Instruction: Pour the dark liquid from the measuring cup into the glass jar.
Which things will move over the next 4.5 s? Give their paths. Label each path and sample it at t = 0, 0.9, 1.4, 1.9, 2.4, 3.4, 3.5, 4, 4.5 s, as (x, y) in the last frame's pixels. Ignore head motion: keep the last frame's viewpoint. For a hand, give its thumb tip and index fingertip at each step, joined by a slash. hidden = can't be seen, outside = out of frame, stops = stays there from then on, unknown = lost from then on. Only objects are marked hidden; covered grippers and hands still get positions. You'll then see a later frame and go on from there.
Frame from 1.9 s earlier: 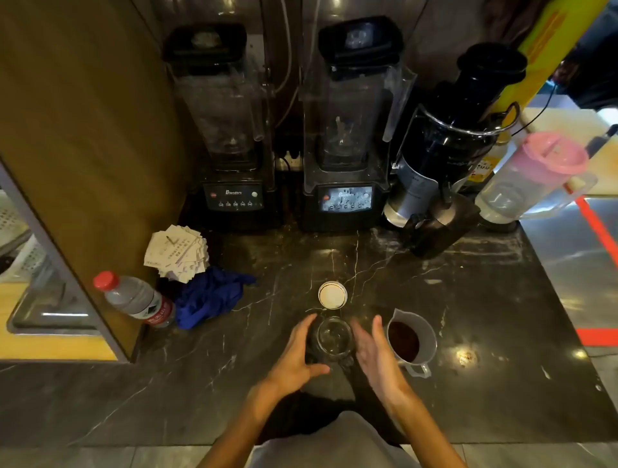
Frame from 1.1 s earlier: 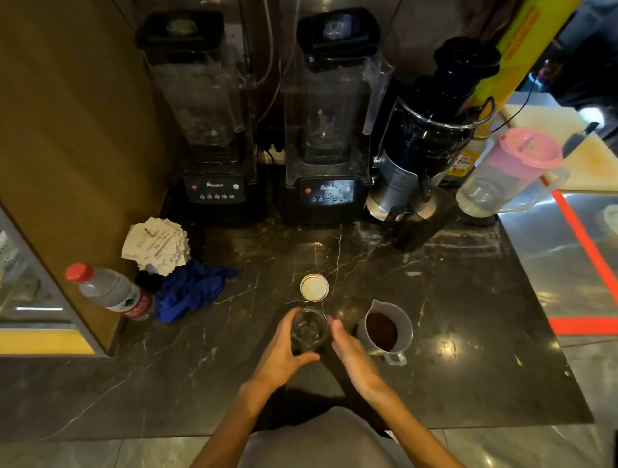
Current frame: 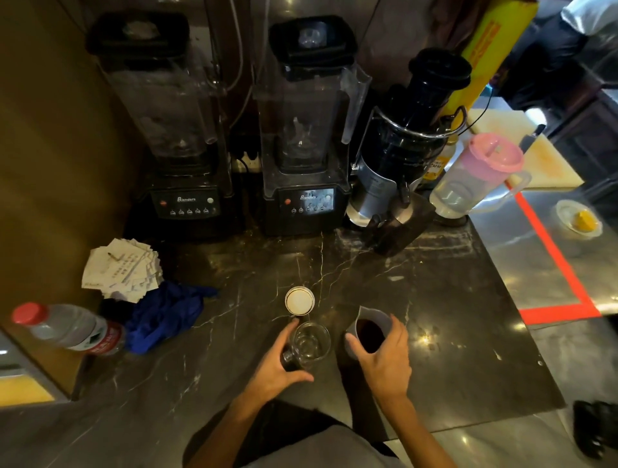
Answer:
glass jar with handle: (307, 345) (312, 326) (350, 302) (365, 281) (377, 260) (396, 225) (397, 224) (400, 219) (403, 213)
clear plastic measuring cup: (370, 333) (386, 322) (416, 272) (411, 249) (421, 221) (445, 167) (448, 165) (450, 144) (464, 134)
left hand: (317, 382)/(301, 322) (330, 355)/(306, 309) (368, 333)/(340, 277) (381, 312)/(350, 259) (389, 294)/(358, 242) (416, 255)/(385, 213) (417, 254)/(388, 213) (420, 245)/(395, 203) (423, 243)/(389, 196)
right hand: (346, 337)/(389, 318) (372, 339)/(382, 298) (409, 298)/(379, 244) (409, 267)/(369, 230) (413, 245)/(378, 215) (435, 200)/(395, 178) (435, 197)/(398, 178) (428, 161)/(415, 157) (443, 168)/(408, 156)

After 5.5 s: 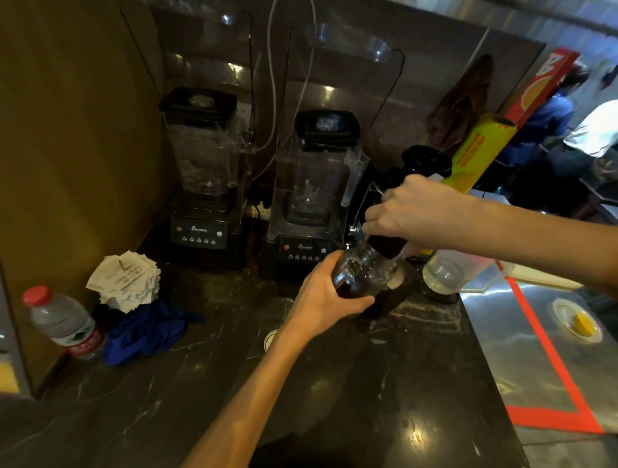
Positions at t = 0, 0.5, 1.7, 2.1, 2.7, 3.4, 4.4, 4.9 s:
glass jar with handle: (361, 271) (369, 260) (381, 253) (381, 251) (383, 250) (383, 251) (408, 250) (422, 240)
clear plastic measuring cup: (403, 218) (412, 199) (423, 187) (424, 184) (426, 181) (416, 166) (452, 134) (478, 104)
left hand: (372, 300)/(344, 247) (380, 287)/(355, 240) (394, 279)/(368, 237) (394, 277)/(366, 234) (396, 275)/(367, 230) (393, 266)/(375, 231) (415, 255)/(413, 226) (424, 240)/(424, 208)
right hand: (388, 248)/(358, 225) (400, 226)/(375, 212) (398, 204)/(382, 204) (397, 203)/(382, 203) (402, 198)/(390, 200) (412, 178)/(385, 182) (460, 151)/(425, 155) (476, 133)/(448, 135)

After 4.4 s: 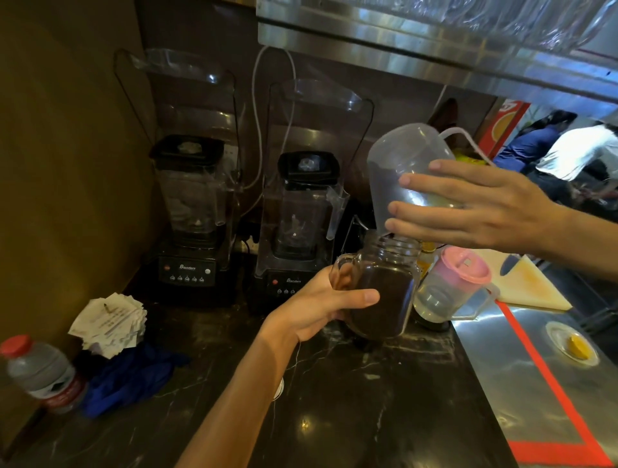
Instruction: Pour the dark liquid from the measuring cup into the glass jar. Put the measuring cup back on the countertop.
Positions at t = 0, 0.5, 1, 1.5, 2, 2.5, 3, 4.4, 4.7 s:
glass jar with handle: (382, 289) (392, 279) (388, 277) (387, 278) (381, 282) (382, 290) (382, 295) (272, 426) (271, 430)
clear plastic measuring cup: (413, 181) (429, 158) (430, 153) (431, 154) (426, 152) (424, 165) (427, 172) (347, 419) (346, 425)
left hand: (388, 294)/(386, 264) (392, 281)/(393, 249) (390, 278)/(393, 245) (385, 275)/(390, 241) (380, 280)/(384, 246) (381, 292)/(385, 255) (382, 308)/(382, 268) (293, 461)/(262, 414) (289, 466)/(262, 418)
right hand: (423, 195)/(391, 200) (433, 181)/(405, 185) (436, 170)/(409, 175) (434, 173)/(411, 180) (425, 177)/(404, 181) (422, 189)/(403, 192) (421, 210)/(407, 186) (328, 441)/(360, 390) (327, 445)/(363, 392)

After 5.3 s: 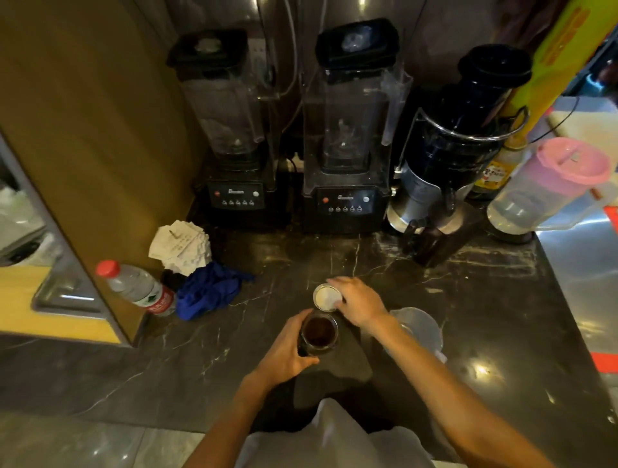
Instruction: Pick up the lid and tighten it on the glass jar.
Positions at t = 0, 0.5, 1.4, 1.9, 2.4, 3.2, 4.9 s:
glass jar with handle: (319, 334) (316, 338) (315, 336) (314, 339) (310, 338) (310, 347) (317, 347)
gold jar lid with white underside: (327, 297) (325, 298) (315, 333) (313, 338) (311, 336) (307, 344) (315, 345)
left hand: (320, 362)/(312, 309) (318, 360)/(312, 310) (314, 364)/(313, 312) (310, 361)/(315, 317) (310, 362)/(314, 312) (310, 376)/(309, 324) (313, 369)/(324, 325)
right hand: (334, 301)/(326, 274) (326, 311)/(315, 280) (313, 355)/(318, 315) (328, 352)/(296, 320) (304, 353)/(308, 310) (300, 364)/(307, 318) (320, 364)/(301, 317)

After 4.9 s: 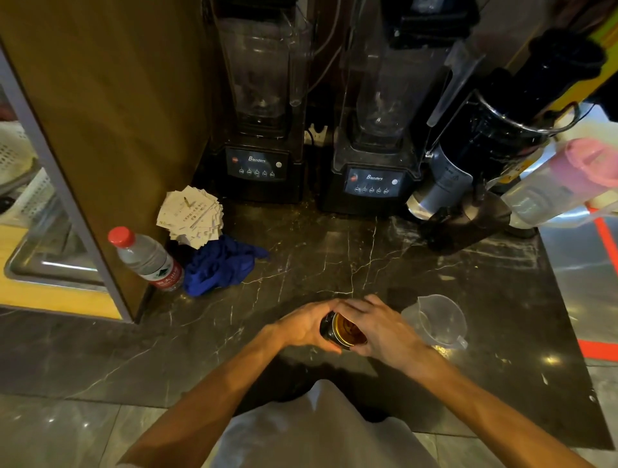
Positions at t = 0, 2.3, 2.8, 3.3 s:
right hand: (349, 346)/(331, 299) (326, 296)/(323, 272) (324, 321)/(358, 308) (349, 352)/(326, 311)

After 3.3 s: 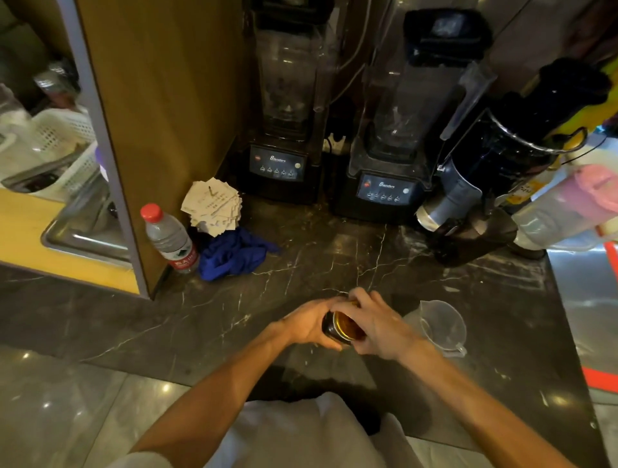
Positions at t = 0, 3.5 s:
glass jar with handle: (341, 326) (361, 290)
gold jar lid with white underside: (350, 324) (362, 282)
left hand: (342, 342)/(347, 301) (369, 297)/(345, 271)
right hand: (350, 345)/(331, 304) (352, 306)/(379, 282)

